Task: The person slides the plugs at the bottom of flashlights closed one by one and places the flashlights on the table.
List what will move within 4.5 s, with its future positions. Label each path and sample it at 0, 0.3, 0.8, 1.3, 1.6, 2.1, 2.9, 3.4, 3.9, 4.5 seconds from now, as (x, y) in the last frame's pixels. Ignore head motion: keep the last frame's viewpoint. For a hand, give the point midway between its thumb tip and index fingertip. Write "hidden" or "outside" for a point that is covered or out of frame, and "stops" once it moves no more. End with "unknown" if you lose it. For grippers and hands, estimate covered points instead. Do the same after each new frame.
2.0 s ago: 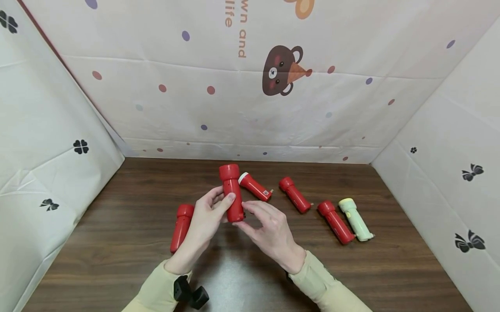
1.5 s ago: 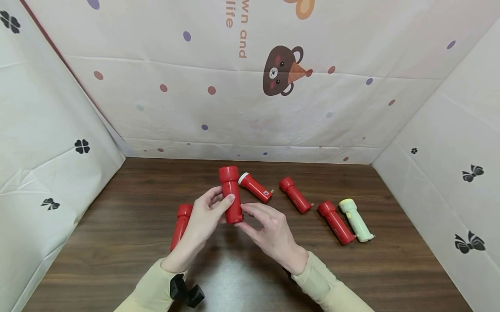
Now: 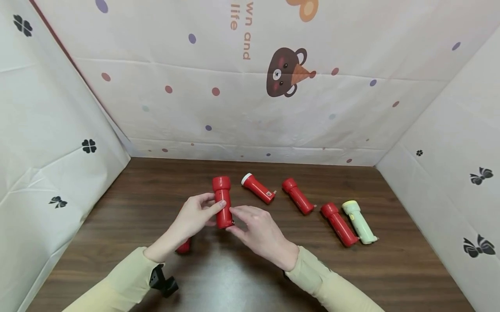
large red flashlight: (223, 202) (221, 207) (219, 212) (217, 218) (217, 221) (215, 225) stops
left hand: (224, 203) (221, 208) (219, 214) (218, 220) (219, 225) (217, 230) stops
right hand: (227, 222) (225, 227) (222, 233) (222, 241) (224, 245) (223, 249) stops

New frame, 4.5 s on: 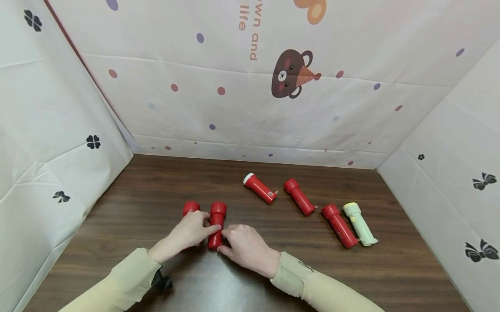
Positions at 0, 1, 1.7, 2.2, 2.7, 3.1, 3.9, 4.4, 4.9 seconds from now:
red flashlight with white rim: (260, 188) (260, 188) (260, 188) (260, 188) (260, 188) (259, 188) (262, 185) (266, 182) (271, 181)
left hand: (216, 231) (218, 203) (230, 204) (239, 203) (245, 202) (250, 202) (255, 200) (260, 199) (267, 199)
right hand: (222, 247) (238, 222) (254, 199) (255, 190) (257, 189) (260, 193) (262, 184) (266, 181) (272, 179)

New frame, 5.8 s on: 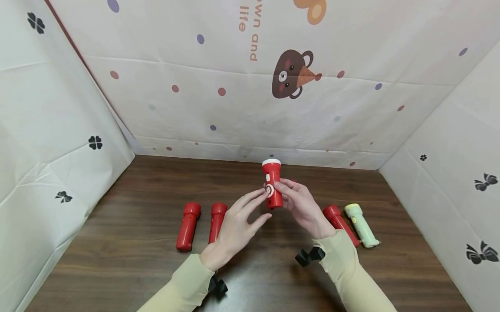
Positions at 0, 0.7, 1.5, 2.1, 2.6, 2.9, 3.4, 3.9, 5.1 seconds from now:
red flashlight with white rim: (273, 184) (271, 188) (269, 192) stops
left hand: (271, 207) (270, 211) (269, 215) stops
right hand: (276, 184) (275, 188) (273, 195) stops

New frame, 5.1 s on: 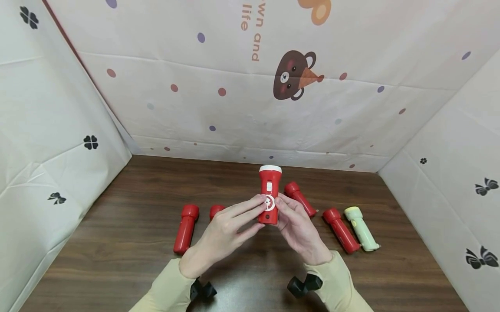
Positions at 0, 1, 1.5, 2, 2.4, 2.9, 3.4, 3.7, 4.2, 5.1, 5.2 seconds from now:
left hand: (267, 218) (266, 218) (265, 218) (266, 219) (267, 219) (266, 219) (266, 221) (266, 220) (267, 221) (263, 214) (259, 208)

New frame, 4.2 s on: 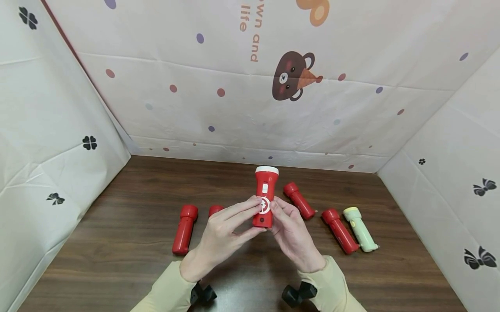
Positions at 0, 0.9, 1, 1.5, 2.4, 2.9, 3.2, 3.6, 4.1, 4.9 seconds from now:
red flashlight with white rim: (265, 197) (264, 197) (262, 199) (254, 206) (254, 211) (257, 213) (256, 214) (255, 217) (253, 221) (250, 226)
left hand: (265, 222) (262, 214) (257, 208) (246, 198) (249, 194) (253, 197) (254, 198) (252, 201) (249, 207) (246, 214)
right hand: (267, 201) (265, 200) (263, 202) (254, 208) (253, 213) (256, 215) (256, 217) (254, 219) (252, 223) (248, 231)

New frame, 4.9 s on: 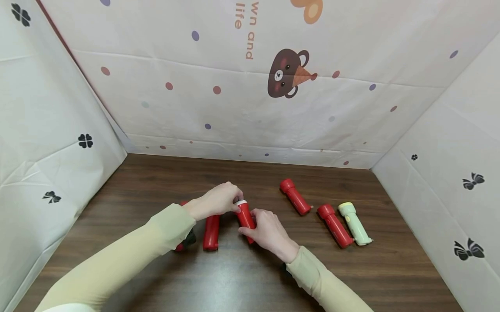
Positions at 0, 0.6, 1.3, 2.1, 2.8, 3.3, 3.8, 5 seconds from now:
left hand: (242, 210) (242, 212) (241, 212) (241, 213) (239, 213) (241, 208) (245, 203) (259, 208)
right hand: (245, 227) (244, 229) (243, 231) (242, 237) (241, 237) (243, 232) (258, 215) (293, 191)

